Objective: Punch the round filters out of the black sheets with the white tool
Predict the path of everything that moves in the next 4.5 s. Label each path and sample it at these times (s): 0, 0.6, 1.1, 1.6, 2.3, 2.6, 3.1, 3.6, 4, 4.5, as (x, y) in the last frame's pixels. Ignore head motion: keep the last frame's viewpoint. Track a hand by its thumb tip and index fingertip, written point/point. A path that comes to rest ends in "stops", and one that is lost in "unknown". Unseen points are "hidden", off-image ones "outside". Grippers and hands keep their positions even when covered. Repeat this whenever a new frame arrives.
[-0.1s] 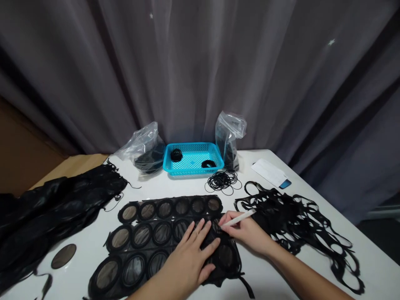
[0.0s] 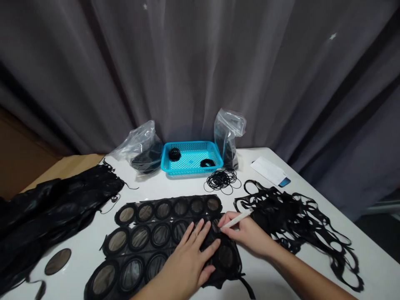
white pen-like tool: (237, 219) (230, 253) (229, 195) (225, 199) (233, 186) (209, 201) (208, 201) (202, 228) (217, 196) (299, 208)
round black mesh filter: (213, 204) (213, 204) (213, 204) (213, 204) (219, 187) hidden hidden hidden hidden hidden
left hand: (207, 265)/(222, 242) (206, 265)/(223, 242) (214, 247)/(215, 218) (212, 241)/(214, 216) (204, 246)/(203, 217) (195, 247)/(197, 221) (195, 246)/(197, 221) stops
right hand: (222, 228)/(226, 232) (224, 235)/(217, 233) (219, 201)/(217, 205) (216, 205)/(215, 207) (221, 187)/(222, 192) (199, 209)/(197, 210) (199, 209)/(198, 211) (197, 217)/(194, 220) (212, 194)/(209, 198) (280, 206)/(285, 213)

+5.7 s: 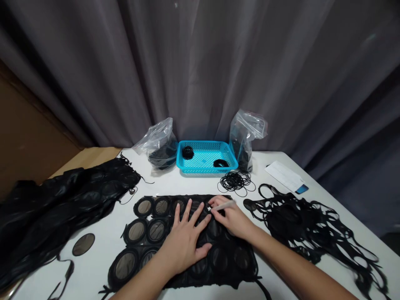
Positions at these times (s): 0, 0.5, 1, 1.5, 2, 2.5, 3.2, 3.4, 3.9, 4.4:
white pen-like tool: (223, 205) (272, 203) (345, 210) (232, 223) (223, 239) (252, 221) (239, 259) (235, 299) (271, 249) (264, 257)
round black mesh filter: (210, 205) (250, 205) stops
round black mesh filter: (214, 228) (214, 228) (214, 228) (214, 228) (214, 228) (234, 228) hidden hidden hidden hidden
left hand: (207, 245)/(213, 216) (207, 244)/(212, 215) (210, 258)/(218, 232) (209, 274)/(218, 245) (208, 275)/(219, 246) outside/(223, 267) outside/(226, 280) outside/(227, 281) outside/(243, 276) outside/(248, 279)
right hand: (212, 211)/(210, 214) (261, 199)/(257, 201) (313, 202)/(311, 203) (220, 232)/(224, 237) (218, 237)/(215, 240) (238, 221)/(234, 226) (227, 270)/(226, 275) (226, 273)/(219, 274) (255, 249)/(252, 255) (250, 264)/(249, 267)

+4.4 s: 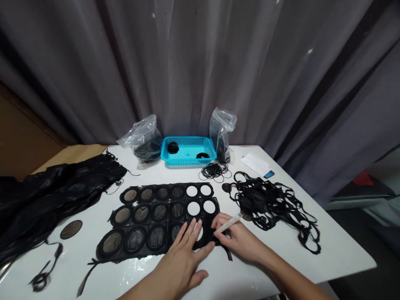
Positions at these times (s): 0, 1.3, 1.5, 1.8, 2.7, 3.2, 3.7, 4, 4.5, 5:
white pen-like tool: (228, 224) (280, 196) (252, 196) (193, 220) (182, 248) (188, 203) (185, 205) (182, 225) (184, 186) (183, 187)
round black mesh filter: (214, 231) (259, 196) hidden hidden hidden hidden hidden hidden hidden hidden
left hand: (201, 271)/(216, 243) outside/(255, 277) outside/(239, 289) (164, 268)/(176, 246) (160, 276)/(176, 251) (167, 254)/(174, 229) (166, 246)/(176, 224) (165, 247)/(176, 225) (170, 225)/(170, 202) (167, 226)/(170, 203)
right hand: (217, 230)/(216, 233) (260, 191)/(260, 195) (230, 196)/(231, 201) (183, 229)/(186, 233) (178, 250)/(172, 253) (181, 207)/(179, 212) (178, 215)/(177, 217) (181, 209)/(177, 212) (177, 193)/(176, 195) (175, 197)/(175, 198)

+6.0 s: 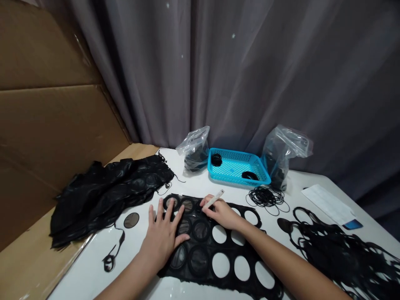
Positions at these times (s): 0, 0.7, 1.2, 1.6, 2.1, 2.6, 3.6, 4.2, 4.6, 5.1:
white pen-like tool: (213, 200) (212, 202) (226, 181) (197, 198) (195, 198) (195, 206) (179, 196) (184, 186) (176, 219) (176, 219)
round black mesh filter: (201, 208) (201, 208) (215, 187) hidden hidden hidden hidden hidden hidden hidden
round black mesh filter: (171, 202) (171, 202) (171, 202) (171, 202) (171, 202) (171, 202) (171, 202) (179, 193) hidden hidden
left hand: (188, 235)/(185, 208) (197, 240)/(201, 217) (193, 238)/(197, 214) (176, 229)/(176, 209) (181, 235)/(184, 215) (180, 234)/(184, 215) (171, 228)/(170, 213) (169, 228)/(170, 213) (166, 255)/(167, 237) (165, 261)/(166, 240)
right hand: (204, 208)/(203, 210) (203, 211)/(202, 211) (216, 184)/(215, 188) (188, 206)/(188, 208) (187, 208)/(188, 209) (186, 212)/(184, 214) (171, 207)/(170, 208) (182, 189)/(178, 193) (168, 223)/(164, 228) (165, 232)/(165, 235)

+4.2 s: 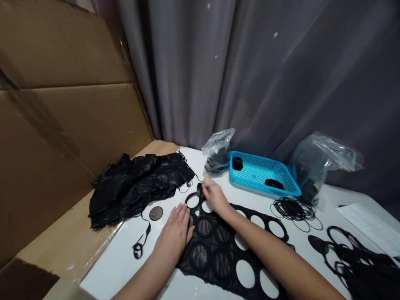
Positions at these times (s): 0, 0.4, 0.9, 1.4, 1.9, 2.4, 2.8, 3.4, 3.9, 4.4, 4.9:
white pen-like tool: (207, 184) (201, 215) (200, 216) (196, 224) (219, 214) (216, 221) (216, 221) (240, 214) (238, 225) (247, 207) (244, 258)
round black mesh filter: (223, 233) (223, 233) (223, 233) (223, 233) (223, 233) (223, 233) (223, 233) (223, 233) (223, 233) (233, 214) hidden
left hand: (191, 223)/(191, 209) (189, 249)/(190, 232) (189, 255)/(190, 234) (189, 255)/(190, 234) (191, 254)/(196, 235) (196, 258)/(204, 238) (196, 258)/(205, 238) (196, 254)/(206, 238) (210, 265)/(224, 245) (210, 264)/(224, 247) outside/(227, 280)
right hand: (205, 187)/(201, 190) (193, 218)/(189, 222) (189, 226)/(189, 229) (188, 229)/(186, 234) (212, 214)/(209, 217) (207, 229)/(207, 230) (207, 230)/(208, 232) (230, 213)/(226, 215) (227, 233)/(231, 237) (241, 210)/(237, 213) (231, 267)/(228, 270)

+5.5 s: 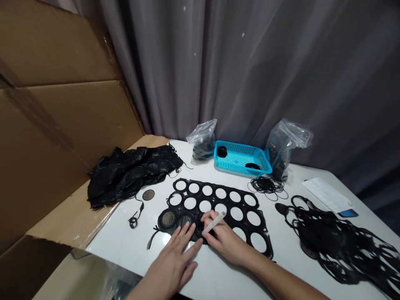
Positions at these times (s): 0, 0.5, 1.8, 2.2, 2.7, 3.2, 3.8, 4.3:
white pen-like tool: (214, 223) (214, 224) hidden (215, 215) (196, 219) (196, 196) (179, 213) (195, 187)
round black mesh filter: (168, 219) (168, 219) (168, 219) (168, 219) (168, 219) (168, 219) (168, 219) (176, 203)
left hand: (188, 257)/(204, 239) (187, 257)/(204, 241) (181, 250)/(186, 231) (178, 252)/(183, 235) (176, 253)/(184, 235) (174, 253)/(182, 237) (166, 251)/(170, 233) (164, 249)/(169, 234)

